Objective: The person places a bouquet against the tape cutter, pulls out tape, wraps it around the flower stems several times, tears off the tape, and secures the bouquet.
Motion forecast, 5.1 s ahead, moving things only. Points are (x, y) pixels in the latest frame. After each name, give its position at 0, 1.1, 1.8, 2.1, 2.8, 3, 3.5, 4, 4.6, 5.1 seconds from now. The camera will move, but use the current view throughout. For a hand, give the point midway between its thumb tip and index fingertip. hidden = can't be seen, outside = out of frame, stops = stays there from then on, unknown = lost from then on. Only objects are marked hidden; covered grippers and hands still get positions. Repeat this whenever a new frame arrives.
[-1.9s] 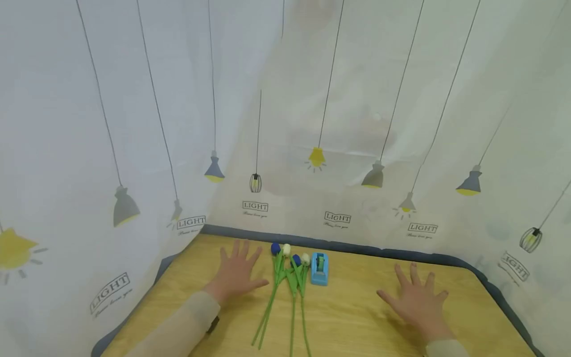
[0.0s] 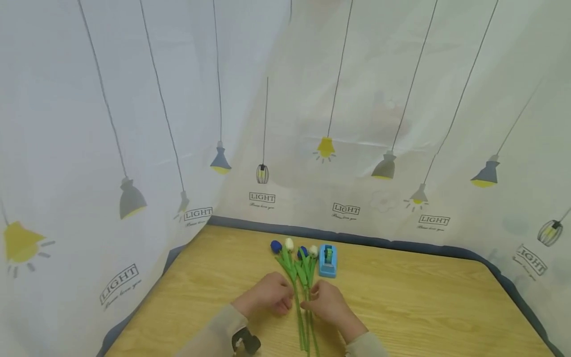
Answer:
blue and white tulip bouquet: (301, 282) (298, 280) (289, 280) (289, 278) (294, 277) (297, 281) (301, 287) (300, 287) (300, 286) (300, 282)
left hand: (292, 289) (303, 278) (297, 277) (295, 278) (305, 275) (308, 281) (311, 284) (314, 283) (318, 280) (324, 267)
right hand: (306, 294) (309, 310) (315, 307) (318, 303) (333, 290) (339, 291) (344, 295) (341, 295) (338, 290) (335, 287)

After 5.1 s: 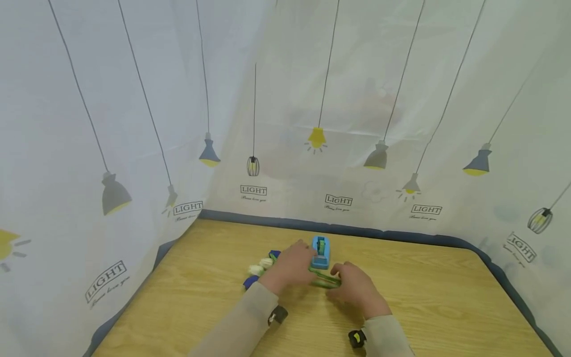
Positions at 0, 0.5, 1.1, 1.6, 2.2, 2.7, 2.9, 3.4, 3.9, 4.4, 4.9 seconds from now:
left hand: (316, 260) (314, 242) (312, 247) stops
right hand: (327, 279) (328, 268) (327, 260) (327, 248) (324, 252) (322, 251) (322, 249) (322, 253) (321, 258) (321, 265) (320, 271)

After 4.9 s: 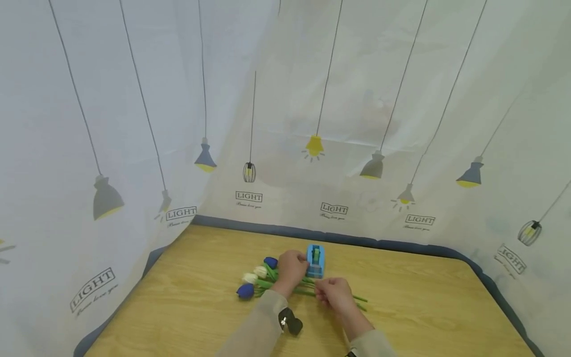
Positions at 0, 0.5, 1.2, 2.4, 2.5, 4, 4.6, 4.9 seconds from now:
right hand: (315, 279) (316, 284) (317, 293) (321, 296) (321, 296) (331, 293) stops

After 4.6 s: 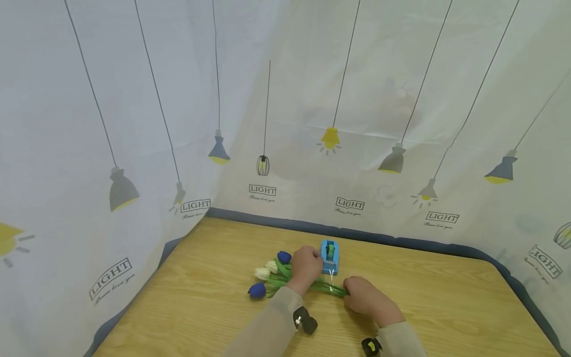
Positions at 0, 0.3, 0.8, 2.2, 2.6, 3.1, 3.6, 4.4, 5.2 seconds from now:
blue and white tulip bouquet: (299, 281) (298, 281) (299, 280) (302, 253) (303, 256) stops
right hand: (345, 291) (342, 288) (341, 287) (339, 271) (337, 276) (336, 275) (340, 276) (341, 271) (341, 268)

